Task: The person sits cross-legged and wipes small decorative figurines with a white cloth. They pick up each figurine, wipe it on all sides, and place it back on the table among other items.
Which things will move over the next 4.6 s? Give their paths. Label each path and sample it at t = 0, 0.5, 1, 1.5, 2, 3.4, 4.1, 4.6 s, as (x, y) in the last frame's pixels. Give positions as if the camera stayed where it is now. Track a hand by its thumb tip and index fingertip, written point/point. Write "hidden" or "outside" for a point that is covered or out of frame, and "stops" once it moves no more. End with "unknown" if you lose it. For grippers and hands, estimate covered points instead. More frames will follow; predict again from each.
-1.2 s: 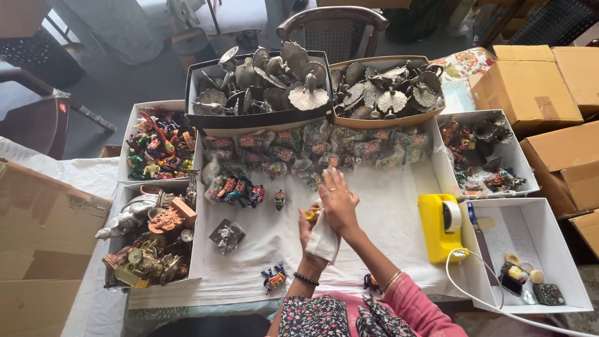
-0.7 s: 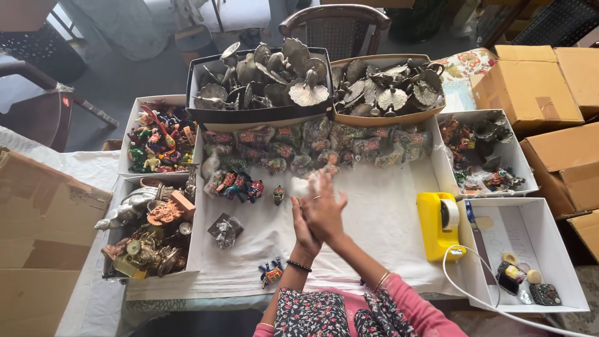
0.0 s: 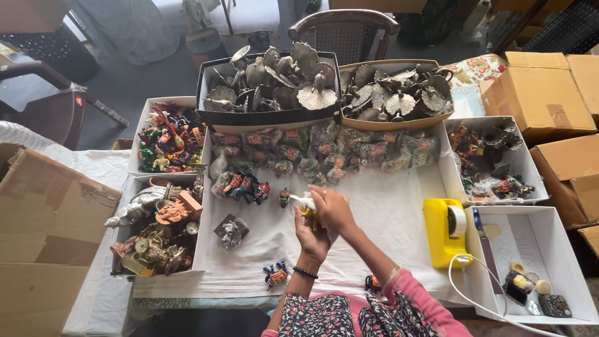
white cloth: (305, 200) (301, 206) (328, 188) (311, 229) (316, 217) (316, 211) stops
yellow painted elephant figurine: (311, 217) (311, 215) (311, 212) (294, 216) (298, 213) hidden hidden hidden
left hand: (296, 208)/(317, 199) (294, 209)/(313, 195) (286, 206)/(309, 198) (282, 209)/(305, 200) (280, 211)/(300, 198) (299, 214)/(317, 201) (305, 213)/(327, 205) (301, 204)/(322, 197)
right hand: (311, 197)/(309, 192) (309, 209)/(309, 188) (343, 175)/(322, 173) (323, 237)/(310, 233) (327, 204)/(329, 203) (324, 189)/(320, 177) (321, 194)/(317, 185) (322, 196)/(317, 192)

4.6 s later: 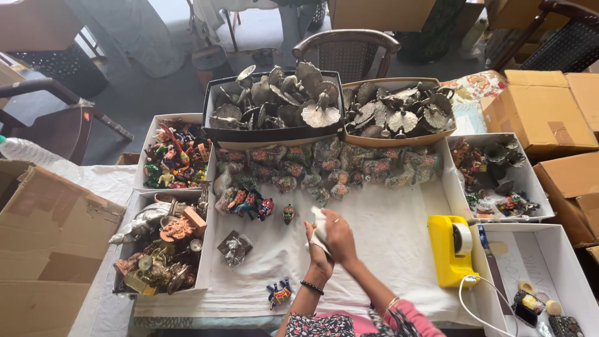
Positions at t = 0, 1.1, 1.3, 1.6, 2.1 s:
left hand: (306, 225)/(328, 217) (319, 225)/(323, 224) (319, 227)/(328, 224) stops
right hand: (327, 218)/(322, 213) (329, 226)/(327, 220) (326, 225)/(322, 218) (326, 226)/(324, 221) (324, 232)/(323, 222)

